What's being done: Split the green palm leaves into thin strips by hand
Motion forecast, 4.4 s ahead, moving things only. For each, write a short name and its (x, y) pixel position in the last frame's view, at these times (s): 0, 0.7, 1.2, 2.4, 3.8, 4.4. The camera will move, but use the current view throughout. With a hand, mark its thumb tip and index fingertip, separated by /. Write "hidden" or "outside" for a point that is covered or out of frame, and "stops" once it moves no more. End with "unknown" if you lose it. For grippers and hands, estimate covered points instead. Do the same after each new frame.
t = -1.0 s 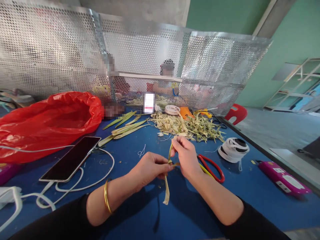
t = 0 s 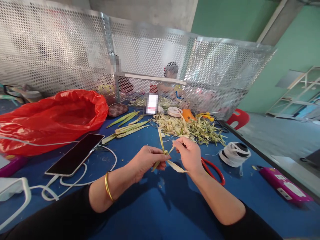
knotted palm leaf strips: (166, 153) (159, 141) (157, 143) (161, 145) (163, 146) (166, 159)
left hand: (173, 157)/(169, 162) (163, 140)/(162, 148) (163, 141)/(161, 143) (165, 144)/(165, 146) (165, 144)/(165, 151) (173, 160)/(174, 168)
right hand: (174, 141)/(175, 148) (157, 154)/(157, 160) (155, 161)/(157, 172) (167, 149)/(167, 154) (165, 153)/(167, 161) (167, 150)/(168, 153)

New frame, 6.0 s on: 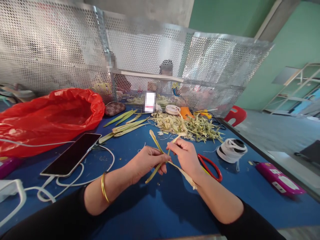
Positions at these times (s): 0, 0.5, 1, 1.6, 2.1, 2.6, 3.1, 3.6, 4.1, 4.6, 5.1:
knotted palm leaf strips: (166, 157) (160, 143) (161, 145) (161, 144) (162, 147) (160, 147) (161, 146) (161, 146) (159, 144) (162, 144) (163, 147)
left hand: (171, 156)/(171, 164) (161, 141)/(165, 142) (163, 143)/(166, 146) (165, 142)/(162, 147) (167, 146)/(162, 149) (166, 147)/(160, 147) (165, 146)/(161, 145) (164, 145)/(157, 146) (160, 144)/(157, 143) (164, 147)/(167, 145) (162, 144)/(168, 148)
right hand: (169, 143)/(168, 150) (163, 145)/(158, 149) (168, 145)/(169, 154) (167, 144)/(165, 144) (170, 147)/(167, 152) (164, 147)/(164, 150) (165, 146)/(163, 147) (166, 145)/(163, 148) (165, 146)/(164, 146) (165, 147)/(165, 151) (170, 142)/(165, 141)

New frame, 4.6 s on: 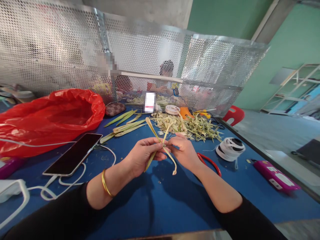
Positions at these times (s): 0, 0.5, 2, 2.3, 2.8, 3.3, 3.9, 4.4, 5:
knotted palm leaf strips: (163, 143) (163, 147) (164, 151) (161, 146) (162, 147) (163, 145) (160, 143) (162, 150) (165, 152)
left hand: (165, 146)/(167, 144) (163, 143)/(169, 147) (167, 159)/(171, 162) (168, 147)/(165, 149) (167, 150)/(165, 154) (166, 147)/(167, 151) (162, 142)/(161, 142) (162, 157)/(167, 163) (168, 148)/(171, 155)
right hand: (166, 146)/(165, 150) (171, 141)/(165, 140) (166, 147)/(163, 150) (167, 143)/(165, 147) (165, 144)/(163, 144) (171, 142)/(167, 144) (166, 147)/(167, 155) (165, 149)/(164, 149) (173, 140)/(170, 138)

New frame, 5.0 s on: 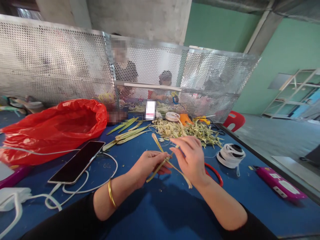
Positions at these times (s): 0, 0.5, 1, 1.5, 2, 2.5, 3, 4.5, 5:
knotted palm leaf strips: (166, 159) (161, 150) (166, 157) (160, 148) (161, 153) (159, 151) (160, 151) (169, 169) (161, 153)
left hand: (168, 155)/(171, 161) (163, 149)/(164, 149) (168, 154)/(171, 157) (165, 150)/(166, 148) (166, 155)/(166, 151) (163, 151)/(164, 147) (164, 150)/(164, 153) (176, 167)/(174, 178) (163, 151)/(167, 153)
right hand: (174, 147)/(171, 145) (167, 157)/(174, 165) (170, 147)/(172, 154) (164, 162)/(157, 160) (162, 169)/(161, 176) (164, 165)/(158, 164) (169, 151)/(171, 157) (165, 156)/(168, 160) (168, 158)/(165, 161)

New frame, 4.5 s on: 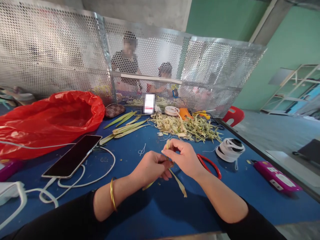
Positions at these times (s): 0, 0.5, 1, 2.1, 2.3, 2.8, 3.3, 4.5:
knotted palm leaf strips: (167, 163) (160, 148) (160, 146) (163, 148) (161, 148) (157, 145) (161, 149) (158, 146)
left hand: (175, 162)/(173, 172) (161, 145)/(166, 148) (166, 145)/(167, 146) (168, 150)/(170, 148) (165, 148)/(165, 145) (161, 145)/(161, 142) (164, 153)/(167, 157) (163, 146)/(162, 148)
right hand: (164, 151)/(167, 154) (167, 153)/(163, 156) (167, 152)/(162, 153) (165, 146)/(166, 152) (164, 146)/(165, 151) (166, 149)/(160, 150) (166, 147)/(168, 153) (166, 147)/(165, 148)

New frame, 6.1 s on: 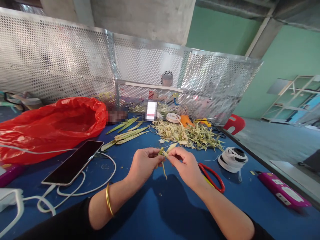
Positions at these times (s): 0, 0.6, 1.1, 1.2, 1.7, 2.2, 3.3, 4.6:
knotted palm leaf strips: (163, 153) (164, 155) (164, 155) (164, 155) (168, 164) (172, 170) (170, 166) (162, 150)
left hand: (167, 157)/(165, 156) (164, 158)/(166, 157) (165, 160)/(165, 155) (166, 160)/(166, 157) (165, 167)/(170, 172) (177, 177)/(175, 182) (178, 170)/(176, 178) (169, 152)/(169, 153)
right hand: (170, 155)/(171, 161) (170, 158)/(170, 163) (169, 156)/(169, 158) (168, 156)/(170, 154) (168, 156)/(169, 162) (168, 153)/(169, 159) (171, 148)/(169, 152) (163, 159)/(164, 171)

